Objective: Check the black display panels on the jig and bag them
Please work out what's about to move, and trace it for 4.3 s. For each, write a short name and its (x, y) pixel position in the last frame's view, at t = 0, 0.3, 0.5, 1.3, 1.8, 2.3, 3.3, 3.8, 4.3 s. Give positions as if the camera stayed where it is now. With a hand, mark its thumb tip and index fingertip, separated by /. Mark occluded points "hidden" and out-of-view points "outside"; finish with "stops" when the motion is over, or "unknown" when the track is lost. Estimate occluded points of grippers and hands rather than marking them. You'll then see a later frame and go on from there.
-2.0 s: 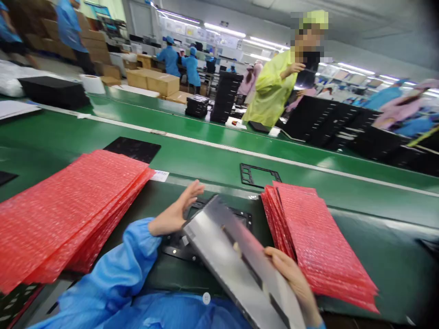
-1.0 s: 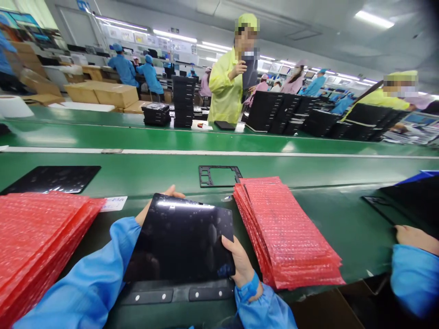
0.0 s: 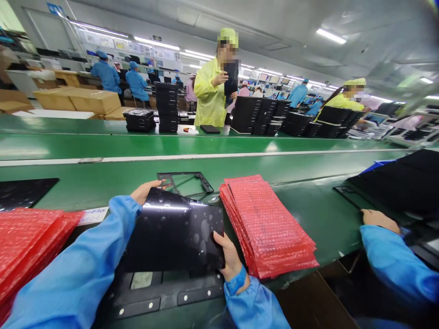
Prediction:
black display panel: (177, 233) (191, 216) (201, 207) (194, 220) (173, 259) (173, 257) (174, 257) (168, 258) (170, 259)
black plastic frame: (185, 185) (149, 220) (154, 254) (150, 264) hidden hidden hidden hidden hidden
left hand: (166, 179)/(169, 182) (126, 222)/(136, 215) (125, 245)/(135, 232) (130, 249)/(133, 236) (131, 251)/(135, 236) (133, 256)/(135, 244) (134, 259)/(135, 246) (132, 260)/(136, 245) (139, 287)/(134, 247)
right hand: (214, 232)/(209, 224) (221, 227)/(220, 223) (226, 224)/(223, 221) (220, 230)/(219, 225) (200, 254)/(210, 231) (197, 256)/(205, 238) (198, 256)/(210, 237) (197, 263)/(201, 239) (201, 281)/(202, 243)

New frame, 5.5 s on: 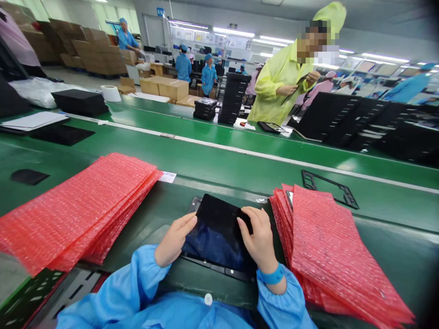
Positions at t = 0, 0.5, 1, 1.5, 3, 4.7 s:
black display panel: (218, 233) (218, 213) (219, 216) (230, 181) (200, 157) (200, 157)
red bubble wrap bag: (338, 251) (338, 251) (338, 251) (338, 251) (305, 235) (156, 175)
left hand: (197, 217)/(205, 209) (182, 203)/(185, 195) (189, 210)/(192, 203) (214, 193)/(214, 184) (296, 224)/(301, 228) (158, 203)/(146, 176)
right hand: (242, 220)/(242, 211) (253, 247)/(251, 229) (259, 244)/(252, 228) (258, 270)/(252, 249) (307, 244)/(318, 233) (266, 231)/(268, 211)

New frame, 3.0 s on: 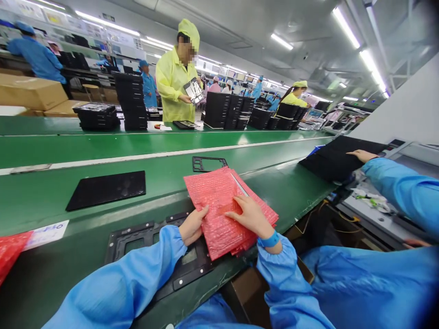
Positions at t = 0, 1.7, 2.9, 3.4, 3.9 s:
black display panel: hidden (176, 232) (156, 228) (151, 244) (162, 248)
black plastic frame: (209, 164) (209, 164) (209, 164) (179, 170) (168, 178)
red bubble wrap bag: (221, 208) outside stops
left hand: (213, 204)/(218, 203) (3, 305)/outside (116, 189)/(138, 205) (167, 170)/(160, 165) (151, 168)/(150, 170)
right hand: (226, 213)/(231, 200) (191, 225)/(192, 205) (192, 226)/(188, 216) (192, 228)/(187, 224) (195, 228)/(191, 221)

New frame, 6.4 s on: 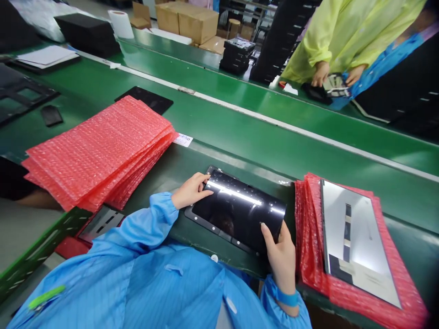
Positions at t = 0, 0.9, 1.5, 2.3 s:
black display panel: (239, 210) (237, 210) (234, 208) (228, 206)
left hand: (212, 191)/(213, 179) (211, 193)/(211, 179) (212, 191)/(210, 182) (206, 206)/(210, 181)
right hand: (264, 224)/(278, 212) (261, 226)/(276, 215) (260, 224)/(274, 213) (252, 232)/(268, 210)

